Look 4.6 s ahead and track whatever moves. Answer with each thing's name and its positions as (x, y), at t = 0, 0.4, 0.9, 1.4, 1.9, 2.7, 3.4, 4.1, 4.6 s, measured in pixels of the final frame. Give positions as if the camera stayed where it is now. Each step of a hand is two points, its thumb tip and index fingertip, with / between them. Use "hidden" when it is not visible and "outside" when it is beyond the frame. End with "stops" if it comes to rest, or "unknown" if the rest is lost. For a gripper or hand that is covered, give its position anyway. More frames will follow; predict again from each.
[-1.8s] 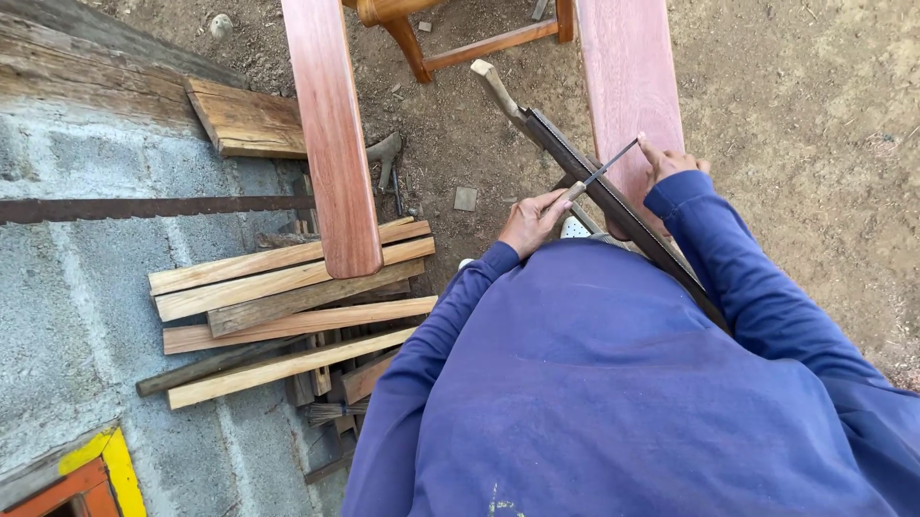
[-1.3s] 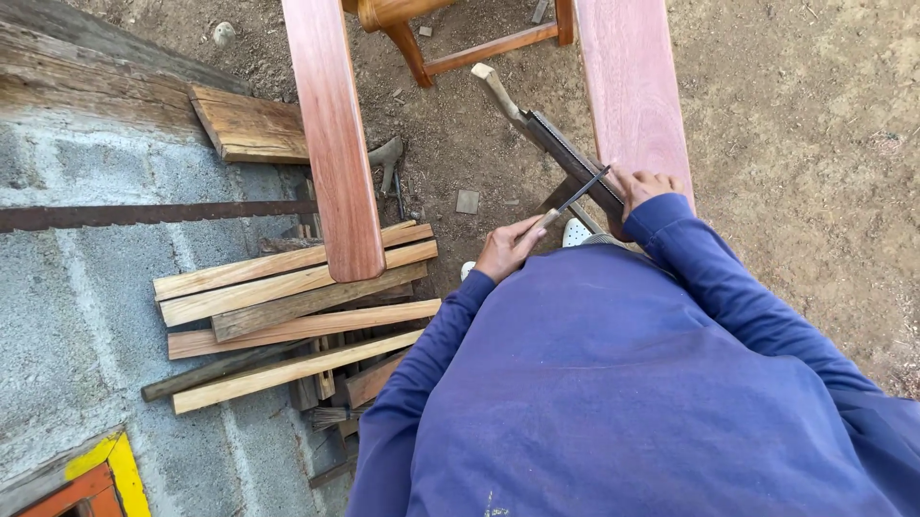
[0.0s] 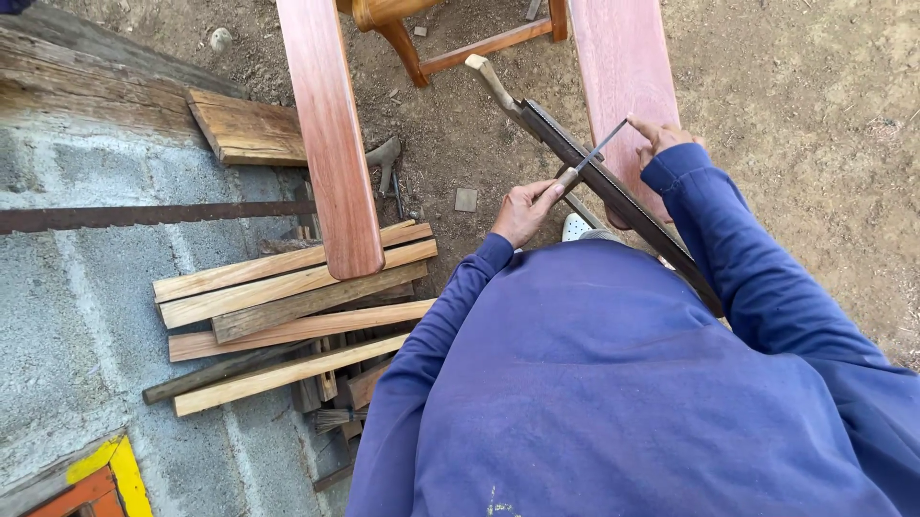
thin metal file with wooden handle: (584, 162) (582, 179) (578, 183) (585, 182) (576, 190) (576, 185) (584, 179) (591, 171) (574, 187)
left hand: (560, 191)/(560, 183) (559, 203)/(560, 195) (555, 212)/(553, 195) (562, 209)/(558, 192) (553, 214)/(551, 199) (553, 212)/(551, 197) (560, 208)/(556, 191) (568, 198)/(564, 182) (552, 211)/(550, 196)
right hand: (644, 153)/(631, 119) (639, 170)/(630, 136) (635, 177)/(625, 145) (640, 177)/(630, 143) (635, 180)/(624, 150) (635, 180)/(625, 147) (638, 178)/(631, 141) (652, 165)/(640, 134) (639, 174)/(624, 147)

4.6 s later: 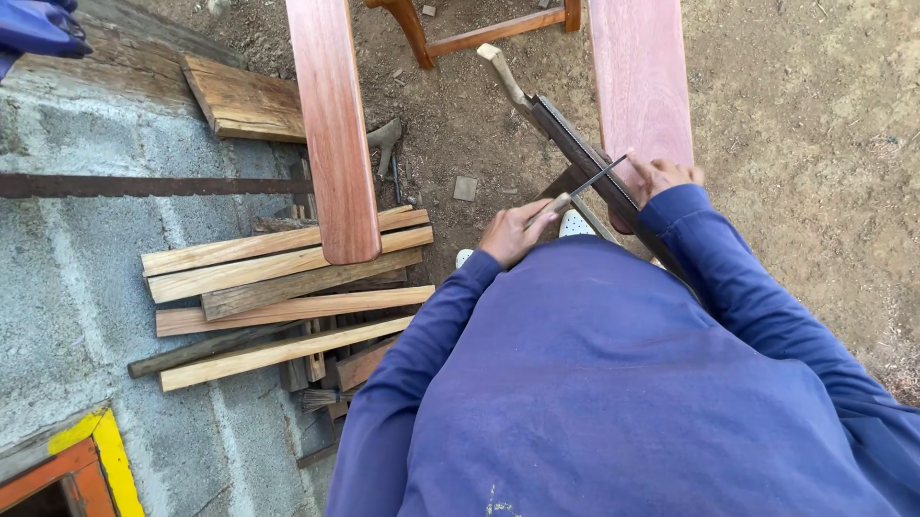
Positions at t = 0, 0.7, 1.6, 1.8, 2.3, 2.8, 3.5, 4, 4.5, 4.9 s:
thin metal file with wooden handle: (578, 190) (597, 175) (598, 175) (602, 174) (590, 180) (603, 177) (597, 183) (593, 182) (590, 189) (580, 196)
left hand: (556, 214)/(554, 198) (571, 197)/(572, 192) (572, 204)/(570, 188) (577, 201)/(573, 187) (566, 205)/(565, 192) (578, 200)/(575, 189) (575, 206)/(572, 194) (571, 203)/(571, 195) (565, 212)/(564, 203) (557, 220)/(560, 209)
right hand: (643, 181)/(630, 152) (662, 168)/(649, 140) (661, 172)/(650, 141) (663, 171)/(655, 138) (645, 181)/(638, 147) (665, 175)/(648, 144) (657, 186)/(644, 151) (665, 180)/(642, 145) (655, 185)/(639, 153) (645, 189)/(630, 160)

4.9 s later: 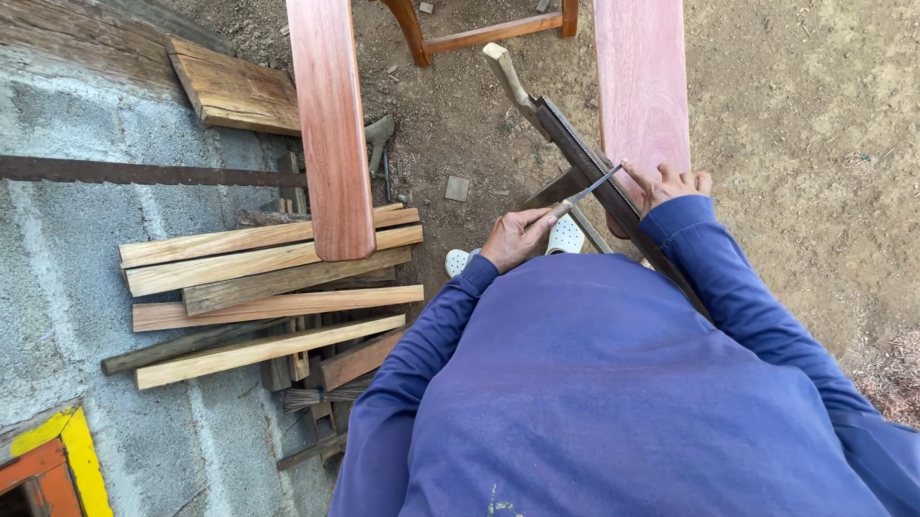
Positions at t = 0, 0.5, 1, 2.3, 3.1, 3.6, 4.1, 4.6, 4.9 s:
thin metal file with wooden handle: (576, 198) (568, 206) (567, 214) (592, 196) (573, 212) (582, 203) (602, 190) (571, 214) (607, 184)
left hand: (553, 221)/(556, 210) (544, 229)/(547, 219) (544, 237)/(544, 226) (570, 218)/(570, 206) (550, 235)/(551, 220) (558, 227)/(560, 214) (579, 213)/(579, 202) (547, 236)/(547, 222) (585, 208)/(583, 198)
right hand: (640, 193)/(626, 164) (631, 200)/(616, 172) (635, 219)/(613, 181) (650, 208)/(638, 162) (640, 212)/(623, 178) (645, 207)/(630, 169) (669, 204)/(650, 160) (642, 211)/(623, 180) (677, 206)/(657, 154)

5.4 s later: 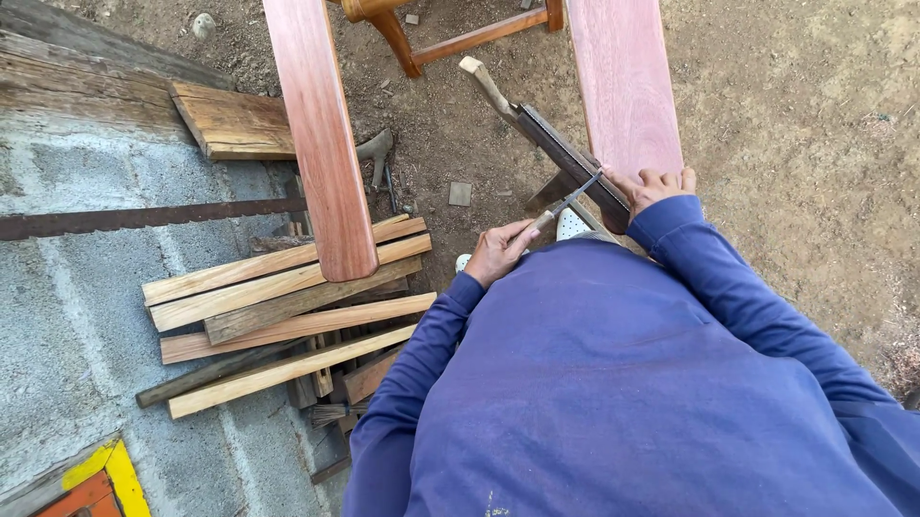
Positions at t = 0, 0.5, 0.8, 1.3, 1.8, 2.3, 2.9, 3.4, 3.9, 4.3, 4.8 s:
thin metal file with wooden handle: (559, 207) (585, 185) (553, 211) (557, 211) (579, 185) (567, 200) (590, 176) stops
left hand: (537, 234)/(536, 219) (561, 211)/(562, 201) (532, 237)/(533, 222) (536, 240)/(534, 224) (559, 214)/(557, 200) (546, 226)/(549, 213) (568, 202)/(567, 194) (566, 206)/(564, 197) (569, 207)/(568, 197) (567, 205)/(567, 195) (560, 201)/(561, 191)
right hand: (628, 199)/(609, 168) (654, 181)/(631, 147) (628, 201)/(605, 173) (625, 204)/(606, 177) (651, 196)/(626, 146) (629, 197)/(614, 162) outside/(820, 505) outside/(805, 485) outside outside outside/(615, 514)

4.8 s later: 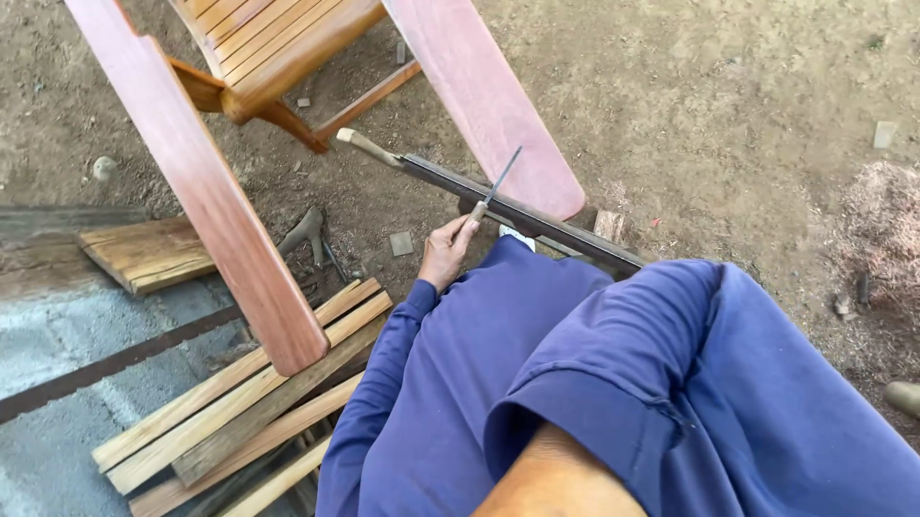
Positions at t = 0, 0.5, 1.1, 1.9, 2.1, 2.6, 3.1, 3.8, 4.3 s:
thin metal file with wooden handle: (489, 195) (497, 206) (498, 201) (491, 214) (483, 229) (480, 235) (490, 203) (483, 232) (499, 207)
left hand: (476, 226)/(475, 216) (478, 234)/(477, 223) (482, 231)/(482, 220) (475, 244)/(474, 234) (468, 259)/(467, 247) (466, 262)/(464, 251) (474, 232)/(479, 226) (467, 261)/(468, 252) (482, 236)/(480, 227)
right hand: outside/(555, 504) (482, 446)/(452, 432) (538, 149)/(537, 147) (526, 164)/(528, 163) (517, 176)/(520, 175) (511, 185)/(517, 183) (523, 155)/(530, 156) (514, 182)/(520, 180) (528, 163)/(535, 163)

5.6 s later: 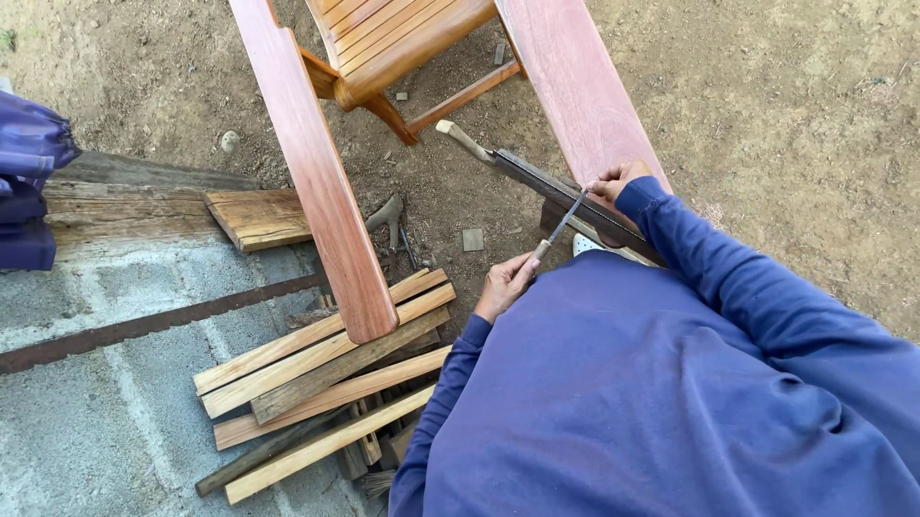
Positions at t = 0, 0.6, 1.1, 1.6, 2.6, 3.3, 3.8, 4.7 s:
thin metal file with wooden handle: (553, 236) (566, 219) (552, 243) (556, 225) (561, 212) (548, 238) (571, 208) (566, 217)
left hand: (536, 262)/(536, 250) (547, 247)/(552, 238) (534, 271)/(536, 257) (539, 254)/(539, 252) (541, 237)/(546, 240) (530, 263)/(534, 264) (552, 234)/(551, 235) (549, 243)/(547, 240)
right hand: (590, 186)/(596, 186) (605, 170)/(610, 173) (589, 194)/(593, 195) (595, 174)/(599, 178) (600, 161)/(605, 166) (584, 187)/(590, 189) (606, 160)/(612, 163) (605, 169)/(610, 172)

